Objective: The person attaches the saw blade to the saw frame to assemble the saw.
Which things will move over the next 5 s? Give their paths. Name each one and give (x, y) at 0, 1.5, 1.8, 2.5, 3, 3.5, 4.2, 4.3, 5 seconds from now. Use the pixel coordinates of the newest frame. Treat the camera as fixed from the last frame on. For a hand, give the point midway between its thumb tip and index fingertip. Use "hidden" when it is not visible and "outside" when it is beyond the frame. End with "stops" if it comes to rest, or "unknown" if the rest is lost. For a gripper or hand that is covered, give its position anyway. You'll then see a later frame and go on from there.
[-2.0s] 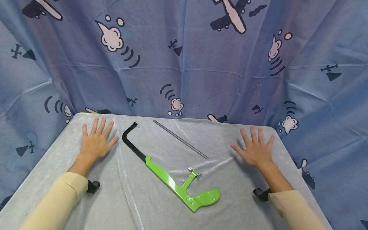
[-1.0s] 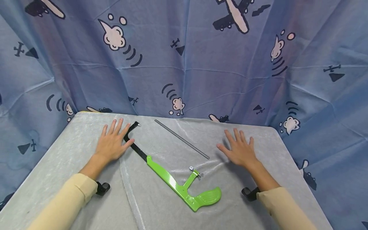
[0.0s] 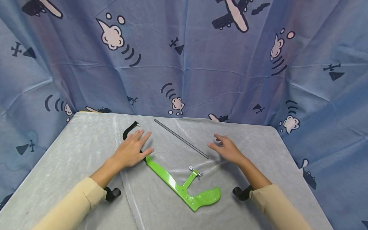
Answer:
left hand: (158, 140) (183, 163) (186, 167) (192, 172) (195, 175) (198, 177) stops
right hand: (218, 139) (206, 151) stops

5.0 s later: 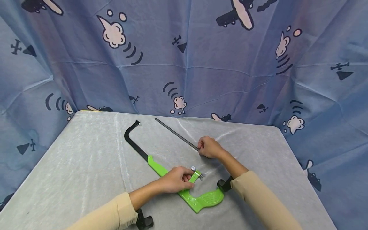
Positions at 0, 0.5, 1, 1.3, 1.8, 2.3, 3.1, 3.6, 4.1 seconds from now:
silver saw blade: (182, 138) (182, 139) (181, 139) (181, 140) (180, 139) (176, 139) (169, 141) stops
right hand: (207, 150) (204, 150) (201, 152) (200, 152) (199, 151) (197, 151) (191, 153) (189, 155) (188, 155)

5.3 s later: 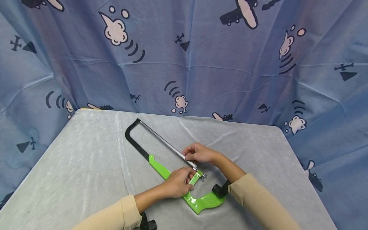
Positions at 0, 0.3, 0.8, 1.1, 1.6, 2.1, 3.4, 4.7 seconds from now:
right hand: (190, 157) (190, 159) (190, 159) (190, 159) (190, 160) (191, 159) (214, 176) (211, 184)

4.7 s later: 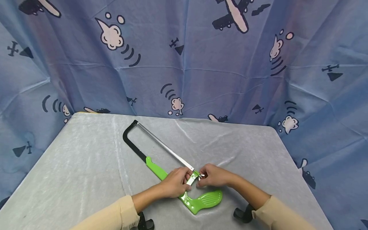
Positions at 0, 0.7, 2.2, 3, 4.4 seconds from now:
right hand: (207, 184) (207, 183) (209, 175) (210, 177) (207, 182)

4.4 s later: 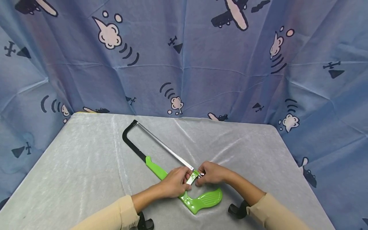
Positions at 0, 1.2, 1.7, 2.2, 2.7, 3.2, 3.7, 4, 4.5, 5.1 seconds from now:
right hand: (207, 182) (209, 174) (210, 175) (209, 176) (210, 178) (207, 178) stops

